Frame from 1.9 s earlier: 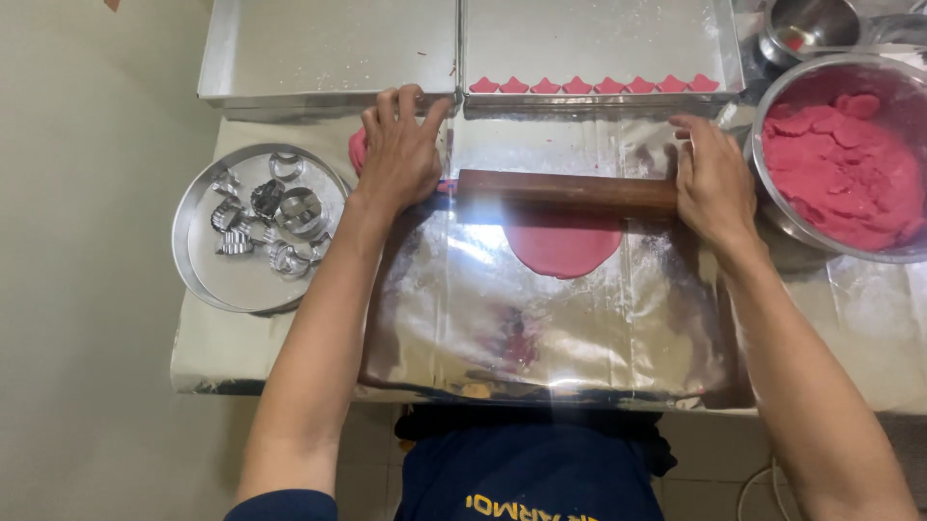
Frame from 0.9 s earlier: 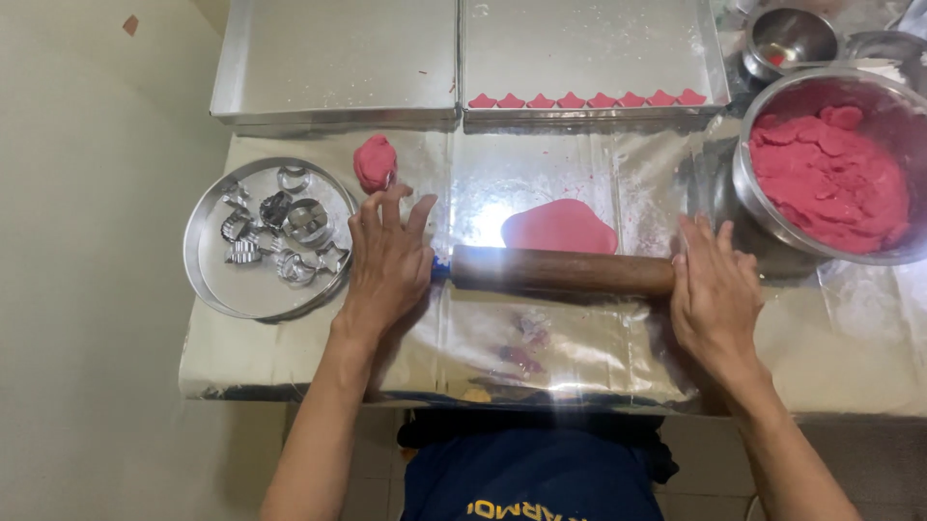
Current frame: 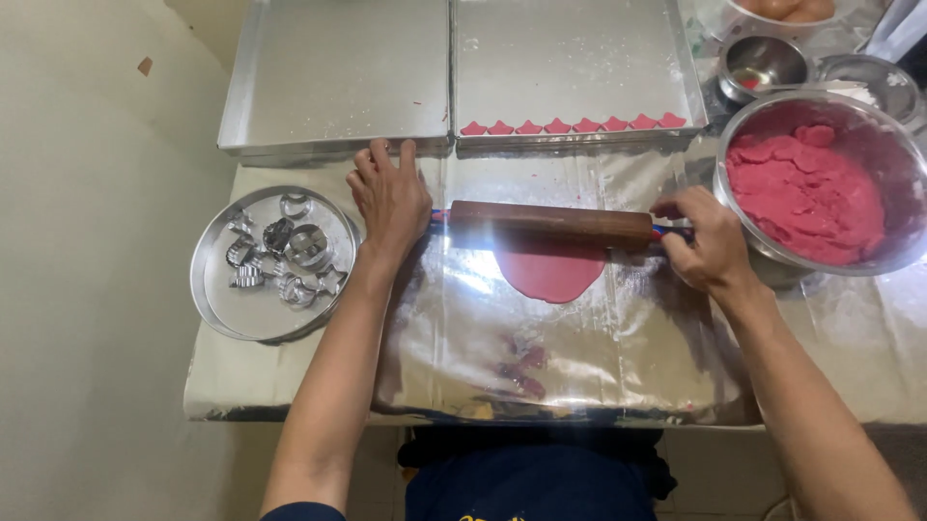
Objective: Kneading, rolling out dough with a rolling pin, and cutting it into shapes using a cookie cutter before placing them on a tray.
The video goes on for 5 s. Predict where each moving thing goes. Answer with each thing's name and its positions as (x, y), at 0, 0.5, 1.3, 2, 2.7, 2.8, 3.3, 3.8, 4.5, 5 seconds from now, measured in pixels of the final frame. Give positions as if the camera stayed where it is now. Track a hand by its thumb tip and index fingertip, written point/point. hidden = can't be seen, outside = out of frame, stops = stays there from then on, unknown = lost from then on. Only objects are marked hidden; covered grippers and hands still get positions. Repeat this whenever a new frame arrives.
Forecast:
wooden rolling pin: (550, 224) (552, 220) (736, 114) outside outside outside outside outside outside outside
small lump of pink dough: hidden hidden (393, 193) (379, 188) (377, 190) (377, 190) (376, 190) (376, 191) (379, 188) (369, 192)
left hand: (415, 179)/(411, 154) (395, 159)/(386, 142) (421, 180)/(418, 169) (397, 214)/(387, 184) (388, 213)/(370, 174) (379, 208)/(378, 172) (378, 214)/(368, 176) (382, 214)/(371, 179) (382, 208)/(371, 177) (375, 211)/(359, 185)
right hand: (666, 233)/(655, 214) (658, 256)/(650, 209) (715, 245)/(729, 265) (808, 237)/(802, 249) (838, 238)/(817, 255) (839, 239)/(819, 254) outside/(919, 251) outside outside outside

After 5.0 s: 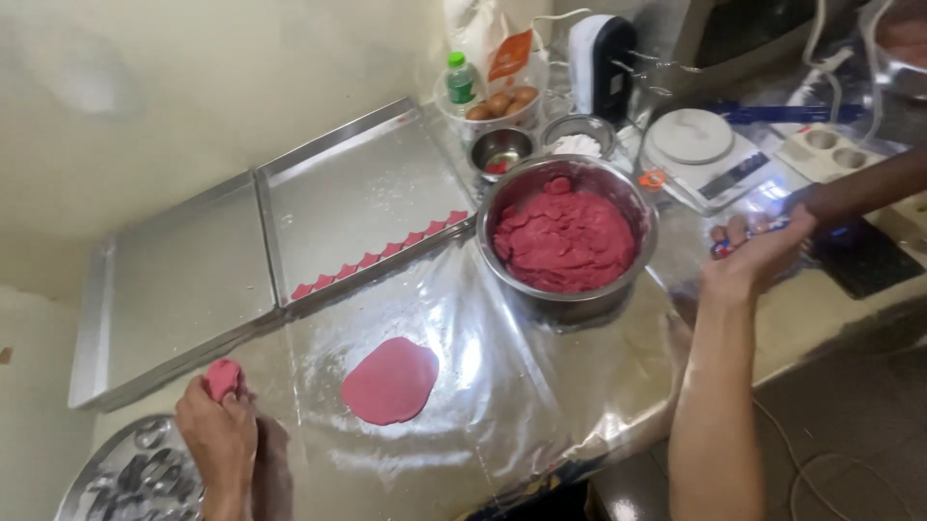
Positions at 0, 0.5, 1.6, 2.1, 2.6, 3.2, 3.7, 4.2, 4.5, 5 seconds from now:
wooden rolling pin: (876, 185) (887, 176) (877, 159) (868, 163) hidden hidden hidden hidden hidden hidden
small lump of pink dough: (223, 381) (222, 380) (224, 383) (223, 382) (242, 367) (246, 375) (222, 396) stops
left hand: (232, 397)/(208, 380) (224, 398)/(201, 377) (230, 400)/(205, 378) (228, 400)/(197, 374) (255, 390)/(239, 366) (261, 387)/(236, 357) (297, 384)/(292, 359) (364, 396)/(358, 360) (366, 398)/(361, 360) (206, 482)/(200, 452)
right hand: (799, 210)/(779, 225) (796, 207)/(776, 222) (775, 198)/(759, 206) (775, 208)/(771, 207) (728, 243)/(727, 245) (368, 351)/(375, 343) (392, 363)/(397, 344) (373, 392)/(362, 349) (376, 407)/(362, 352) (367, 403)/(351, 350)

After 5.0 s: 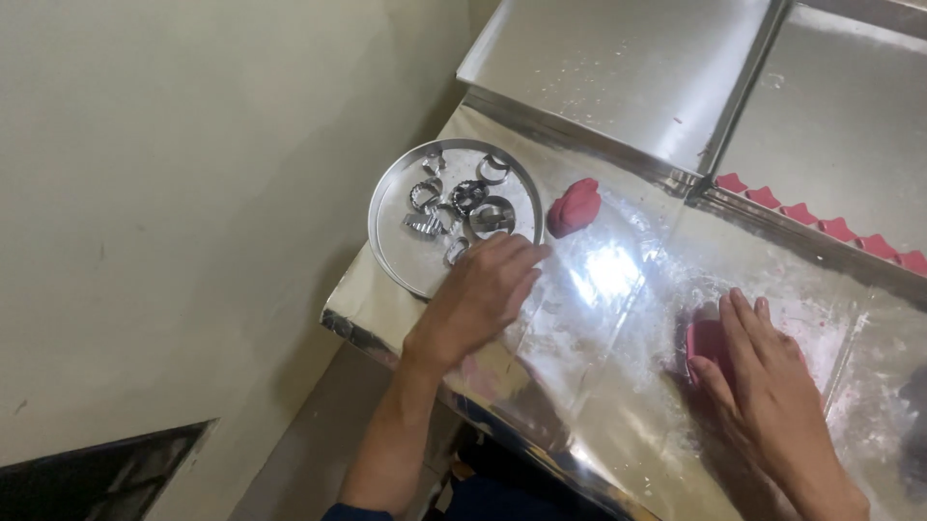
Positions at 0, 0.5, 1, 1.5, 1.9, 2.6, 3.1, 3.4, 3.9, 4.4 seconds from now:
crescent-shaped metal cookie cutter: hidden (458, 245) (495, 251) (743, 336) (738, 342) (701, 336) (710, 341) (707, 341) stops
left hand: (531, 278)/(549, 250) (483, 280)/(487, 239) (506, 259)/(516, 229) (743, 326)/(751, 321) (739, 328)/(774, 314) (681, 340)/(692, 345) (696, 346)/(707, 339) (698, 347)/(705, 339) (697, 349)/(692, 354) (708, 345)/(705, 345)
right hand: (697, 362)/(725, 299) (692, 355)/(687, 333) (702, 360)/(693, 342) (707, 380)/(753, 328) (723, 354)/(750, 326) (703, 359)/(717, 330) (700, 357)/(722, 329) (706, 354)/(722, 337) (707, 350)/(716, 340) (703, 354)/(713, 341)

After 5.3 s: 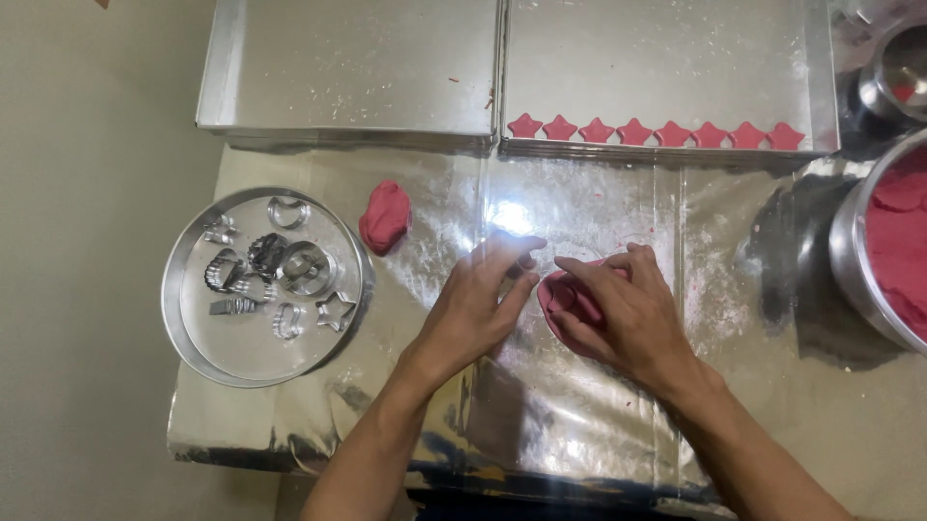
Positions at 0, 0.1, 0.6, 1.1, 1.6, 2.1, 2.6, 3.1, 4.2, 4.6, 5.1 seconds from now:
crescent-shaped metal cookie cutter: (559, 289) (560, 289) (589, 283) (582, 285) (585, 286) (590, 283) (588, 285) (586, 286) (614, 279) stops
left hand: (529, 280)/(545, 244) (533, 278)/(545, 243) (531, 270)/(535, 259) (538, 275)/(553, 255) (569, 305)/(579, 267) (587, 300)/(584, 269) (580, 299)/(583, 275) (552, 275)/(571, 244) (560, 276)/(571, 250) (574, 287)/(583, 259) (596, 309)/(602, 266)
right hand: (557, 309)/(557, 262) (559, 309)/(559, 259) (599, 294)/(606, 236) (600, 302)/(600, 241) (596, 302)/(594, 242) (597, 297)/(595, 272) (596, 296)/(595, 278) (592, 301)/(596, 268) (619, 287)/(628, 261) (617, 289)/(623, 264) (618, 294)/(621, 265)

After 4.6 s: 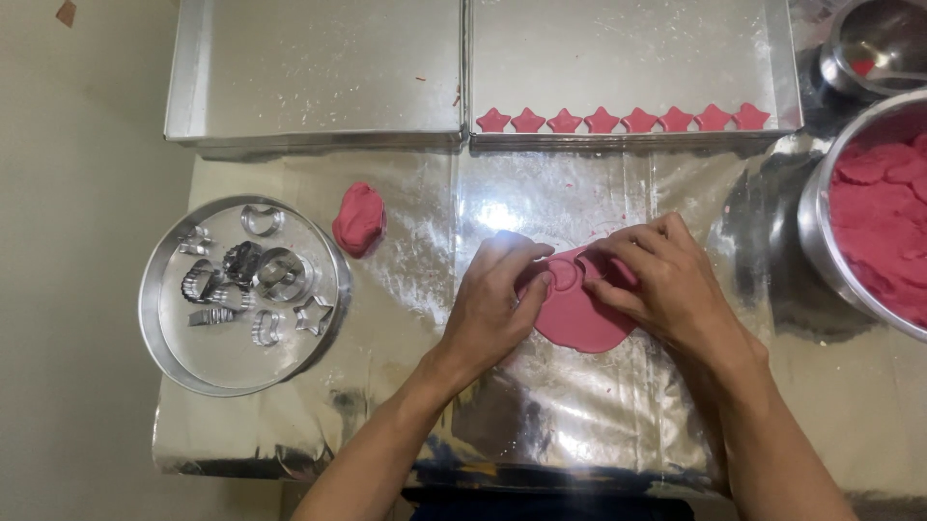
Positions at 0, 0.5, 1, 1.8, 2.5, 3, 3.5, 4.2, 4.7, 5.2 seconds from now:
crescent-shaped metal cookie cutter: (585, 269) (586, 270) (592, 268) (588, 267) (594, 264) (626, 282) (619, 280) stops
left hand: (547, 278)/(554, 250) (571, 299)/(574, 256) (586, 281)/(583, 260) (555, 256)/(570, 234) (534, 241)/(537, 221) (547, 251)/(550, 235) (579, 275)/(587, 259) (605, 291)/(617, 262) (617, 289)/(618, 265) (608, 290)/(608, 279)
right hand: (592, 278)/(597, 253) (594, 283)/(595, 254) (600, 279)/(598, 262) (597, 287)/(600, 255) (595, 278)/(593, 243) (626, 307)/(631, 262) (614, 297)/(628, 268) (624, 305)/(635, 256) (620, 307)/(623, 263) (618, 300)/(625, 281)

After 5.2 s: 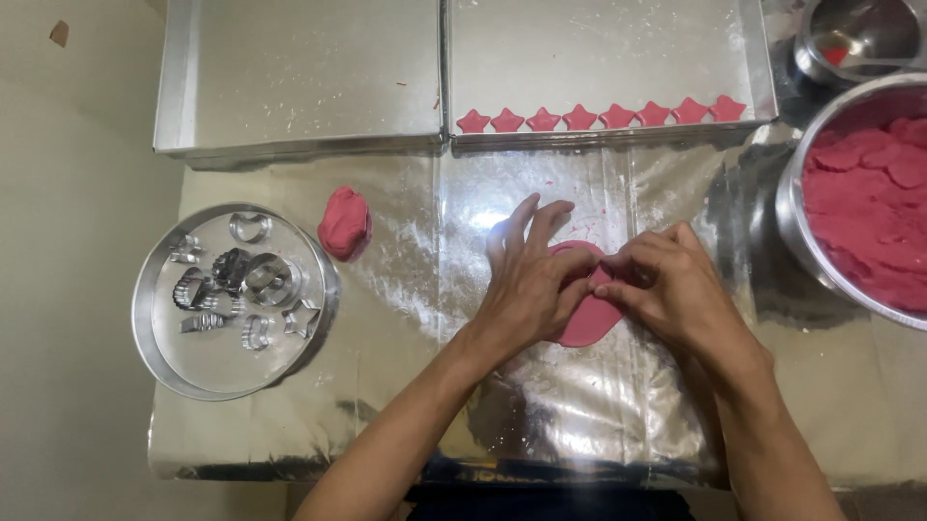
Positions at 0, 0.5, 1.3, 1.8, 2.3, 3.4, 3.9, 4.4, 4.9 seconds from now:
crescent-shaped metal cookie cutter: (600, 275) (597, 277) (615, 266) (550, 314) (534, 316) (533, 313) (538, 308) (536, 311) (534, 315)
left hand: (590, 284)/(591, 273) (534, 245)/(554, 227) (497, 234)/(513, 215) (490, 298)/(503, 278) (487, 308)/(500, 289) (501, 314)/(509, 293) (540, 334)/(531, 304) (538, 333)/(528, 309) (498, 291)/(500, 274)
right hand: (603, 294)/(610, 274) (596, 292)/(599, 261) (617, 286)/(629, 241) (554, 328)/(554, 300) (536, 327)/(532, 303) (543, 326)/(534, 291) (546, 328)/(535, 280) (546, 329)/(535, 288) (539, 331)/(533, 304)

